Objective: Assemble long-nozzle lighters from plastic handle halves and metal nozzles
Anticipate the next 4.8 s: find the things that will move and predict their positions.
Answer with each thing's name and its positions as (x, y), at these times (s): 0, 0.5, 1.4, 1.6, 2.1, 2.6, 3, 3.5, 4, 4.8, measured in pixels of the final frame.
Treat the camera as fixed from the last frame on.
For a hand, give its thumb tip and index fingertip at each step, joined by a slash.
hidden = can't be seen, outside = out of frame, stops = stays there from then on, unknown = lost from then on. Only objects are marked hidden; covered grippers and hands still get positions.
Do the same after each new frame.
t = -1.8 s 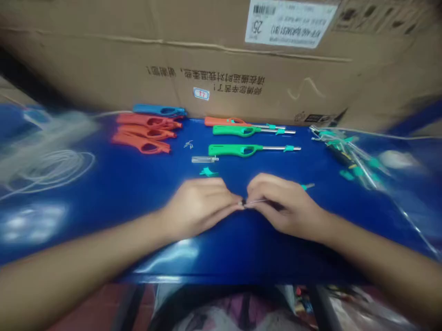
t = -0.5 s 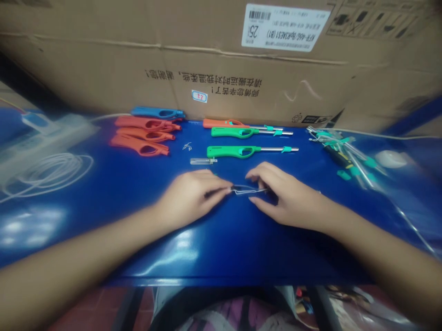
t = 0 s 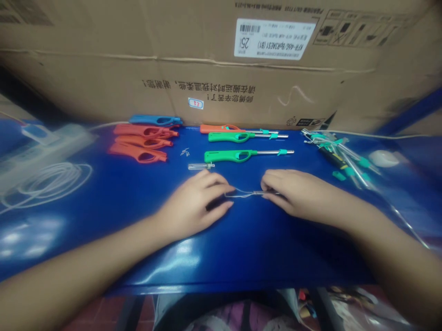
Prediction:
metal nozzle with white tube: (259, 193) (268, 174) (339, 144) (338, 144) hidden hidden hidden hidden hidden hidden
small teal plastic trigger: hidden hidden (206, 178) (212, 181) (232, 196) (244, 207) (249, 202) (293, 182) (328, 166) hidden
clear fuel tank: (200, 166) (200, 166) (200, 166) (200, 166) (200, 166) (200, 166) (200, 166) (202, 166) (251, 197) (330, 165)
green lighter handle half: (230, 156) (230, 156) (230, 156) (230, 156) (230, 156) (230, 156) (230, 156) (230, 156) (230, 156) (229, 177)
long metal nozzle with teal slider: (276, 153) (276, 153) (276, 153) (276, 153) (276, 153) (276, 153) (276, 153) (276, 153) (276, 153) (296, 165)
left hand: (231, 204)/(238, 192) (225, 192)/(230, 171) (213, 179)/(216, 170) (217, 183)/(223, 174) (228, 197)/(240, 179) (237, 212)/(248, 200) (236, 205)/(246, 196) (204, 171)/(205, 163) (235, 204)/(242, 187) (207, 188)/(217, 184)
right hand: (266, 195)/(268, 198) (270, 180)/(274, 178) (338, 151)/(339, 152) (334, 150)/(336, 151) (270, 170)/(267, 160) (247, 210)/(251, 211) (247, 206)/(249, 202) (309, 162)/(312, 156) (254, 202)/(254, 200) (251, 188)/(249, 171)

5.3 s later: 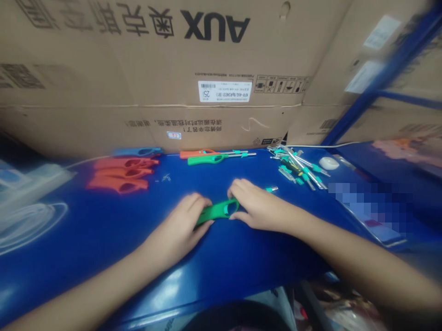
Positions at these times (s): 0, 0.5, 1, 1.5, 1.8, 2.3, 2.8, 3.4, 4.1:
green lighter handle half: (218, 211) (219, 217) (213, 201) (185, 190) (200, 212) (199, 213) (186, 201) (186, 197) (197, 206)
long metal nozzle with teal slider: (268, 190) (254, 193) (241, 196) (228, 198) (229, 202) (229, 194) (230, 194) (215, 206) (223, 209)
left hand: (210, 218)/(213, 211) (216, 225)/(221, 213) (212, 213)/(213, 200) (191, 201)/(190, 196) (212, 219)/(208, 207) (209, 215)/(207, 212) (203, 210)/(192, 209) (215, 210)/(208, 205) (219, 214)/(220, 214)
right hand: (232, 216)/(232, 204) (232, 224)/(233, 215) (233, 204)/(236, 204) (231, 201)/(237, 204) (228, 205)/(237, 208) (233, 196)/(243, 201) (234, 195)/(243, 206) (222, 214)/(223, 215) (215, 219)/(208, 210)

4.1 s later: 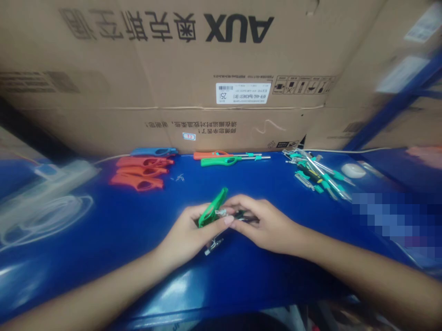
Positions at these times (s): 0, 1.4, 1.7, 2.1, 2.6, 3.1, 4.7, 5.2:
green lighter handle half: (212, 209) (218, 212) (219, 212) (218, 210) (218, 212) (213, 207) hidden (146, 167)
long metal nozzle with teal slider: (242, 216) (289, 163) (288, 162) hidden hidden hidden hidden hidden
small teal plastic trigger: (231, 213) (231, 213) (231, 213) (231, 213) (237, 207) (283, 172) hidden hidden
left hand: (234, 219)/(234, 219) (215, 222)/(224, 201) (214, 223)/(224, 202) (217, 221)/(222, 198) (214, 221)/(222, 200) (213, 214)/(220, 203) unknown
right hand: (229, 224)/(222, 214) (278, 176)/(285, 172) (274, 173)/(276, 167) (249, 199)/(242, 192) (242, 205)/(244, 204) (293, 174)/(288, 175) (231, 178)/(227, 168) (228, 179)/(227, 171)

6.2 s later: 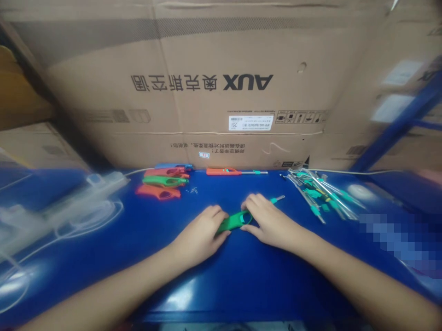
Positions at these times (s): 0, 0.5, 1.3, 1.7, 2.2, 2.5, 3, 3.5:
green lighter handle half: (233, 222) (237, 227) (237, 225) (236, 216) (223, 199) (218, 211) stops
long metal nozzle with teal slider: (274, 200) (290, 216) (296, 222) (274, 217) (253, 212) stops
left hand: (228, 231)/(230, 223) (231, 235)/(236, 225) (236, 234)/(241, 224) (235, 226)/(238, 217) (225, 211)/(223, 202) (223, 222)/(221, 213) (230, 223)/(222, 223) (230, 220)/(225, 221)
right hand: (244, 227)/(243, 214) (245, 240)/(249, 225) (242, 239)/(247, 224) (241, 231)/(245, 216) (246, 216)/(250, 220) (250, 212)/(249, 215) (250, 212)/(249, 215) (247, 214)/(246, 217)

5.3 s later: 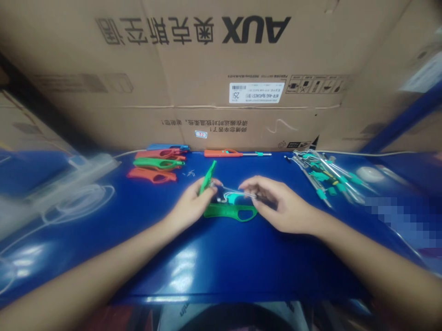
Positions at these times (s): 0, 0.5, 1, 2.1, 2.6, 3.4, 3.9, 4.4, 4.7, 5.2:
green lighter handle half: hidden (206, 178) (203, 176) (204, 176) (204, 177) (204, 177) (222, 198) (222, 200) (216, 188) (217, 192)
long metal nozzle with teal slider: (249, 194) (246, 193) (247, 189) (250, 197) (251, 199) (255, 203) (251, 206) (248, 208) (247, 203) (247, 198)
right hand: (253, 203)/(240, 191) (248, 200)/(239, 197) (249, 194)/(241, 192) (251, 200)/(250, 198) (252, 203)/(247, 199) (258, 203)/(256, 202) (252, 209)/(250, 211) (250, 211)/(244, 211) (250, 205)/(246, 208) (250, 200)/(250, 205)

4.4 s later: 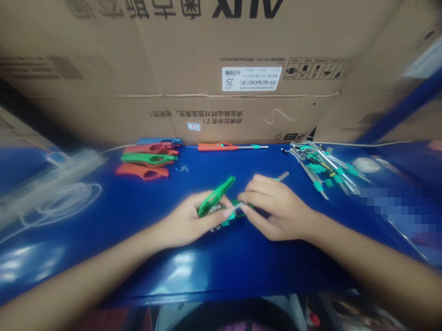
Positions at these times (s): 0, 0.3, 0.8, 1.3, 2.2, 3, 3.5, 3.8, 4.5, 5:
green lighter handle half: (215, 197) (209, 184) (211, 188) (217, 196) (204, 191) (206, 177) (227, 203) (225, 205) (226, 199) (225, 200)
long metal nozzle with teal slider: (244, 204) (243, 199) (243, 193) (239, 198) (246, 187) (291, 147) (303, 158) (309, 167) hidden hidden
left hand: (233, 212)/(232, 214) (228, 197)/(228, 200) (231, 207)/(220, 208) (234, 217)/(223, 214) (220, 195)/(222, 194) (213, 195)/(212, 174) (221, 209)/(232, 194) (222, 216)/(230, 198) (219, 209)/(222, 196) (213, 209)/(220, 199)
right hand: (245, 207)/(239, 207) (245, 201)/(241, 204) (245, 196)/(246, 200) (238, 207)/(240, 206) (243, 189)/(255, 203) (286, 147)/(287, 158) (304, 157)/(307, 150) (289, 155)/(289, 148) (250, 200)/(250, 196) (250, 201)/(250, 196)

